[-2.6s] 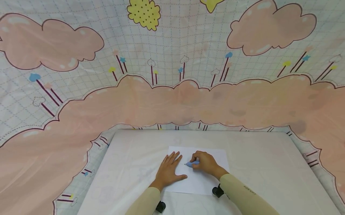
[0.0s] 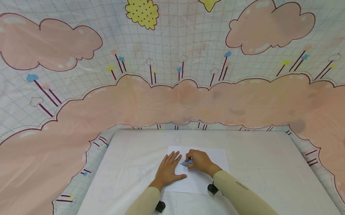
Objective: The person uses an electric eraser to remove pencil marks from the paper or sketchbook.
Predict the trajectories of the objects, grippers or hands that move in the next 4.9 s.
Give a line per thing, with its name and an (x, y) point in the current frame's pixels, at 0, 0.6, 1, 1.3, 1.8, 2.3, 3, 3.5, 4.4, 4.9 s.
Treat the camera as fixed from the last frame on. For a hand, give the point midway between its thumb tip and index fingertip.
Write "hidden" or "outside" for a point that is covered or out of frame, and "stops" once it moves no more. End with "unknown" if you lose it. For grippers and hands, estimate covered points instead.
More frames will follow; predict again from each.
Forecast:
light blue electric eraser: (188, 162) (192, 164) (193, 163) (190, 163) (188, 162) (188, 163) (195, 163) (196, 163) (190, 163) (188, 163)
right hand: (184, 164) (188, 165) (189, 164) (187, 164) (184, 164) (184, 164) (192, 164) (192, 164) (186, 165) (184, 164)

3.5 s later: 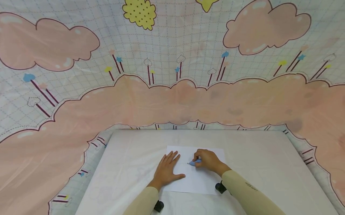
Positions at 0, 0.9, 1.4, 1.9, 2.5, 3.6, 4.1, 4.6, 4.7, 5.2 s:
light blue electric eraser: (195, 162) (188, 163) (187, 163) (189, 162) (195, 163) stops
right hand: (191, 164) (184, 164) (183, 164) (185, 164) (192, 164) stops

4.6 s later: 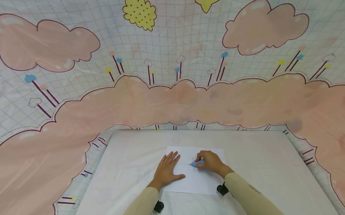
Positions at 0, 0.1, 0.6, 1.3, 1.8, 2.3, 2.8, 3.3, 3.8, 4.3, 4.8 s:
light blue electric eraser: (197, 164) (197, 163) (197, 163) (199, 163) (203, 163) (202, 164) (206, 164) (204, 164) (201, 163) (197, 162) (202, 163)
right hand: (193, 164) (193, 164) (193, 164) (194, 164) (198, 164) (199, 164) (201, 164) (199, 164) (197, 163) (193, 163) (198, 163)

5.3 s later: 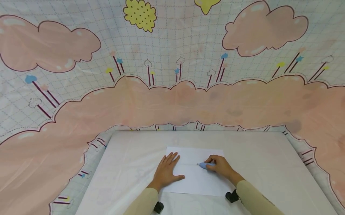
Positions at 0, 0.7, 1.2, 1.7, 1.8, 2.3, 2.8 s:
light blue electric eraser: (206, 165) (226, 162) (233, 160) (237, 161) stops
right hand: (202, 164) (221, 162) (229, 159) (233, 161) stops

